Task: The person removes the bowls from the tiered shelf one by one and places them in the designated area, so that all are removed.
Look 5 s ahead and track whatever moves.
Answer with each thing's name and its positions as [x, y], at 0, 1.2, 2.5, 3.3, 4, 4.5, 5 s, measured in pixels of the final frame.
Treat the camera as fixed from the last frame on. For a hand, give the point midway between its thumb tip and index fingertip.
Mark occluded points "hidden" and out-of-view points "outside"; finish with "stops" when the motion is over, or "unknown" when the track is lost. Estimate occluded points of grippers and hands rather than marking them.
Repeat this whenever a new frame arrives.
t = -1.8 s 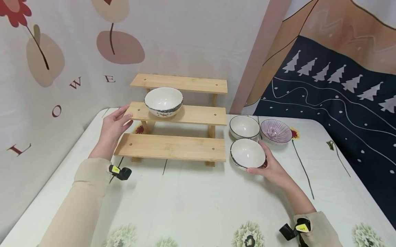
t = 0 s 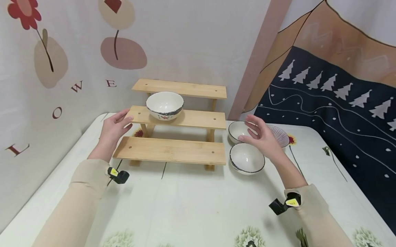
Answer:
white bowl with dark floral pattern: [165, 106] [165, 106] [166, 106] [190, 109] [225, 115] [247, 122] [264, 128]
right hand: [239, 127] [182, 110] [165, 104] [189, 107] [226, 115] [248, 121] [265, 128]

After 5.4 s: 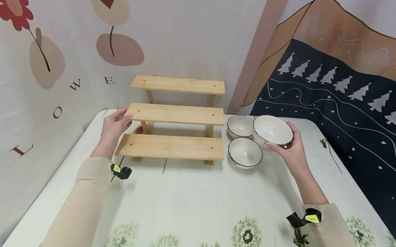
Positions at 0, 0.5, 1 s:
white bowl with dark floral pattern: [273, 132] [281, 144] [281, 158]
right hand: [274, 132] [283, 144] [282, 157]

